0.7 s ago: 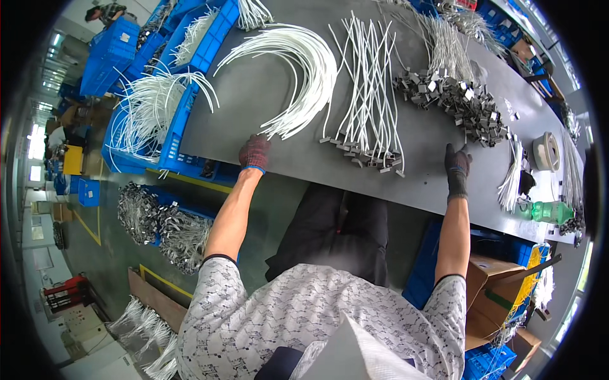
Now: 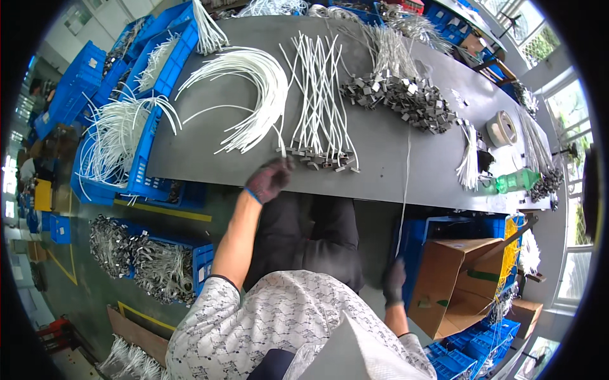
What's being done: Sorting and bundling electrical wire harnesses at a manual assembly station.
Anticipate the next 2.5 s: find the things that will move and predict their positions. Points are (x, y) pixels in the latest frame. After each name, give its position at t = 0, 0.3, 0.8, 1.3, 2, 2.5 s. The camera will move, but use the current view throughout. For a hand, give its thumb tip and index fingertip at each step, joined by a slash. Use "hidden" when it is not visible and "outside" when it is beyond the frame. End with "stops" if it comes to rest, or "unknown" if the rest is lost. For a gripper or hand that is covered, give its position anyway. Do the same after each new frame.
white insulating sleeve tube: (283, 119) (336, 131) (260, 75) (356, 108) (350, 141) (342, 114)
thin wire lead with metal connector: (406, 185) (388, 221) (370, 189) (368, 208) (355, 167) (346, 128)
left hand: (285, 164)/(290, 164) (385, 202)/(384, 203) (353, 94)/(354, 98) (374, 187)/(373, 187) (364, 201)/(361, 204) (301, 127)/(289, 123)
right hand: (392, 266)/(395, 262) (363, 293)/(363, 289) (371, 266)/(370, 266) (366, 272)/(365, 272) (375, 199)/(359, 195) (376, 171)/(375, 170)

